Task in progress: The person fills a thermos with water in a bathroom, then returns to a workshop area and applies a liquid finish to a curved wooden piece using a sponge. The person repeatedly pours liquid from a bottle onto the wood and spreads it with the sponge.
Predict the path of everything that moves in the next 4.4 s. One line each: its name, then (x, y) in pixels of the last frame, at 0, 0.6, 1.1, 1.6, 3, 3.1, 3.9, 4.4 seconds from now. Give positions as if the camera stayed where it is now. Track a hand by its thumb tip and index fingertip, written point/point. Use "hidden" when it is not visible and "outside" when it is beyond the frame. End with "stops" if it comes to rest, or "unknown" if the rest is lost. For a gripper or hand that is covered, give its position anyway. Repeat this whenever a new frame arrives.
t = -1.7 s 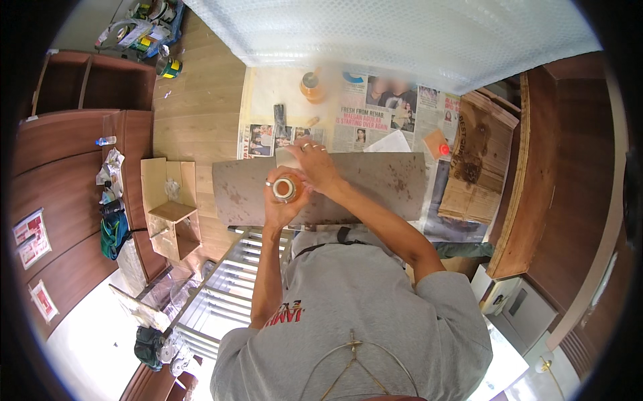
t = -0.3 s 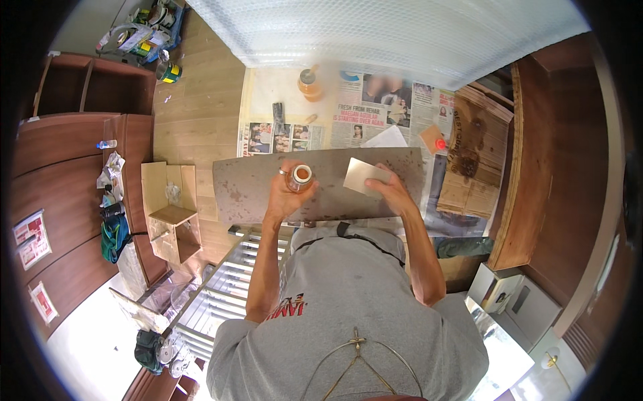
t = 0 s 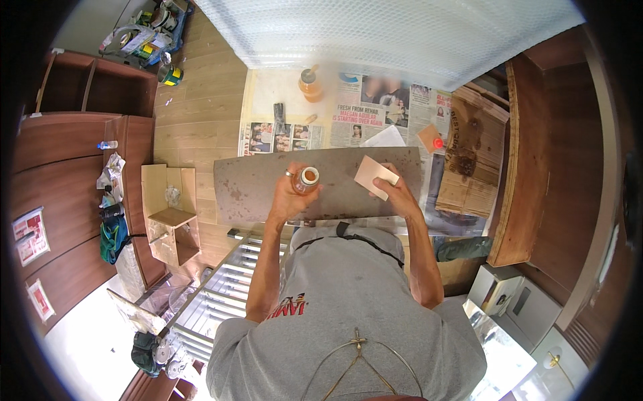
open plastic bottle of amber liquid: (304, 179) (307, 178) (309, 177) (310, 177) (341, 174) (344, 172) (367, 169) (377, 171)
small beige spreader card: (375, 177) (373, 176) (374, 175) (374, 172) (440, 183) (443, 182) (445, 178) (447, 170)
left hand: (320, 188)/(310, 174) (323, 187)/(312, 173) (323, 186)/(314, 170) (324, 185)/(314, 170) (344, 187)/(342, 167) (343, 187)/(344, 165) (354, 183)/(361, 162) (362, 183)/(370, 161)
right hand: (374, 179)/(372, 171) (371, 178)/(369, 168) (373, 177)/(370, 169) (374, 174)/(374, 166) (442, 186)/(440, 178) (444, 183)/(443, 175) (446, 180)/(445, 173) (448, 173)/(447, 165)

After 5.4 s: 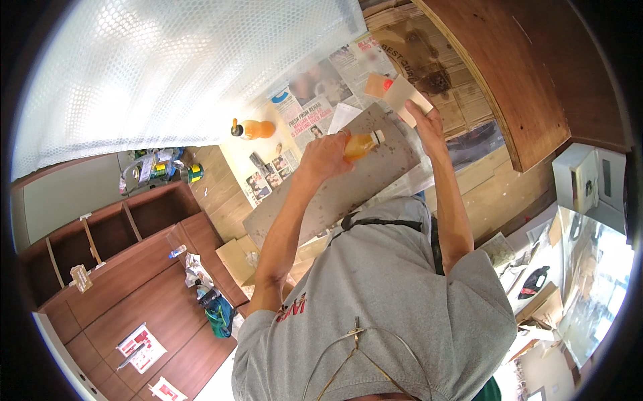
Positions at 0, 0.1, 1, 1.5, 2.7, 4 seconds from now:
open plastic bottle of amber liquid: (357, 146) (357, 146) (291, 200) (295, 197) (292, 119) (293, 121)
small beige spreader card: (407, 100) (406, 101) (403, 107) (360, 132) (385, 144) (395, 126)
left hand: (349, 165)/(344, 141) (350, 164)/(344, 141) (288, 223)/(287, 197) (303, 215)/(297, 192) (312, 114)/(292, 109) (383, 190)/(385, 186)
right hand: (406, 101)/(405, 93) (406, 103)/(404, 94) (405, 109)/(398, 102) (367, 134)/(359, 127) (397, 144)/(387, 139) (396, 122)/(394, 116)

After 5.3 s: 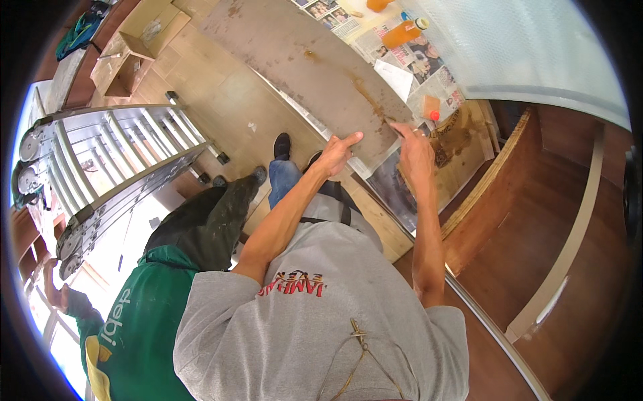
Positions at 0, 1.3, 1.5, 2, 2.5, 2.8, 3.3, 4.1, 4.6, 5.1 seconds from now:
small beige spreader card: (401, 127) (419, 131) (414, 137) (410, 137) (408, 141) (419, 111) (417, 136) (414, 152) (409, 121) (417, 108)
long brown wood veneer sheet: (304, 68) (319, 70) (319, 71) (321, 72) (320, 67) (322, 67) (328, 66) (332, 65) (326, 61) (325, 64)
left hand: (362, 133)/(362, 128) (371, 131)/(373, 123) (366, 126)/(372, 122) (363, 121)/(375, 117) (362, 118)/(375, 115) (366, 115)/(377, 116) (374, 116)/(384, 117) (385, 116)/(391, 114) (372, 114)/(382, 109) (370, 117)/(379, 120)
right hand: (406, 138)/(396, 124) (437, 150)/(418, 137) (424, 144)/(405, 134) (428, 148)/(408, 139) (420, 147)/(403, 132) (431, 119)/(420, 105) (431, 153)/(417, 136) (423, 173)/(410, 154) (417, 132)/(404, 116) (420, 116)/(413, 104)

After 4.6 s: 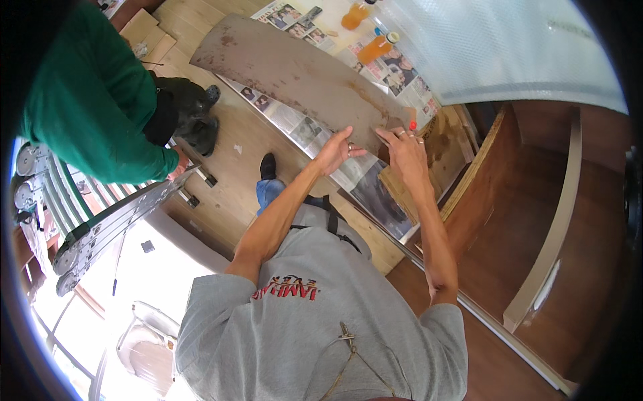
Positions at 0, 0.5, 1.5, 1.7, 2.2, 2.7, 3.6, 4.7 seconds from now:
small beige spreader card: (387, 131) (394, 118) (389, 111) (385, 108) (370, 153) (371, 117) (352, 161) (353, 130)
left hand: (352, 128)/(361, 123) (350, 131)/(359, 133) (342, 129)/(349, 130) (344, 130)/(350, 132) (347, 129)/(352, 134) (339, 130)/(347, 130) (326, 122)/(339, 122) (315, 118)/(327, 120)
right hand: (395, 142)/(381, 127) (398, 126)/(390, 116) (389, 120)/(382, 112) (389, 113)/(382, 104) (375, 164)/(367, 153) (373, 125)/(366, 115) (357, 173)/(349, 163) (355, 138)/(350, 128)

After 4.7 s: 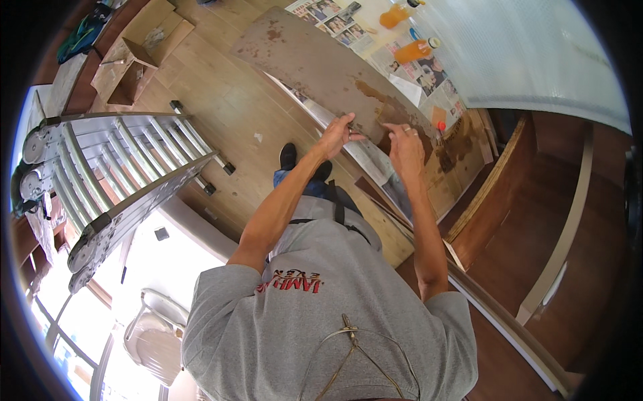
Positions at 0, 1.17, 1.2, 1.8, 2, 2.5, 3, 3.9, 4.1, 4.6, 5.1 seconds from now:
small beige spreader card: (391, 127) (398, 101) (397, 102) (393, 125) (374, 96) (392, 98) (377, 146) (388, 98) (382, 119) (383, 100) (372, 81)
long brown wood veneer sheet: (337, 81) (346, 90) (346, 90) (351, 91) (351, 94) (347, 93) (351, 94) (352, 91) (353, 93) (358, 99) (354, 95)
left hand: (353, 113)/(362, 115) (353, 119)/(360, 120) (353, 119)/(361, 119) (356, 122)/(364, 120) (357, 123)/(363, 120) (352, 119)/(359, 118) (350, 116)/(362, 113) (343, 115)/(353, 113) (343, 117)/(351, 117) (344, 121)/(350, 124) (338, 115)/(346, 115)
right hand: (392, 135)/(387, 125) (401, 107)/(396, 98) (401, 110)/(396, 100) (401, 137)/(395, 125) (376, 102)/(369, 90) (398, 101)/(395, 93) (385, 158)/(378, 149) (392, 104)/(387, 95) (385, 128)/(379, 118) (390, 110)/(383, 97) (380, 86)/(372, 77)

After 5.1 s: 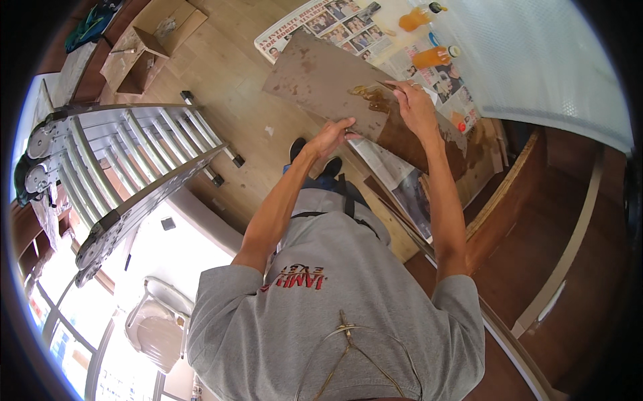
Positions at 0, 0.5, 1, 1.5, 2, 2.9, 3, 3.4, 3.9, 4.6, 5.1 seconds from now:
small beige spreader card: (390, 86) (385, 131) (376, 94) (386, 89) (370, 142) (371, 96) (368, 108) (356, 147) (364, 89) (349, 144) (344, 79)
long brown wood veneer sheet: (370, 98) (372, 101) (374, 103) (371, 107) (372, 106) (371, 108) (370, 106) (372, 108) (375, 109) (379, 113) (380, 114)
left hand: (353, 118)/(361, 117) (355, 119)/(364, 119) (349, 114)/(360, 112) (347, 118)/(357, 116) (336, 110)/(354, 109) (331, 111)/(343, 107) (331, 112)/(343, 109) (333, 115)/(345, 114) (319, 109)/(332, 105) (321, 107)/(330, 104) (303, 96)/(315, 93)
right hand: (397, 92)/(390, 82) (390, 140)/(383, 128) (381, 102)/(375, 89) (391, 93)/(384, 85) (376, 150)/(369, 140) (375, 102)/(368, 93) (375, 117)/(367, 106) (368, 156)/(360, 143) (365, 97)/(358, 88) (356, 157)/(348, 147) (349, 88)/(341, 79)

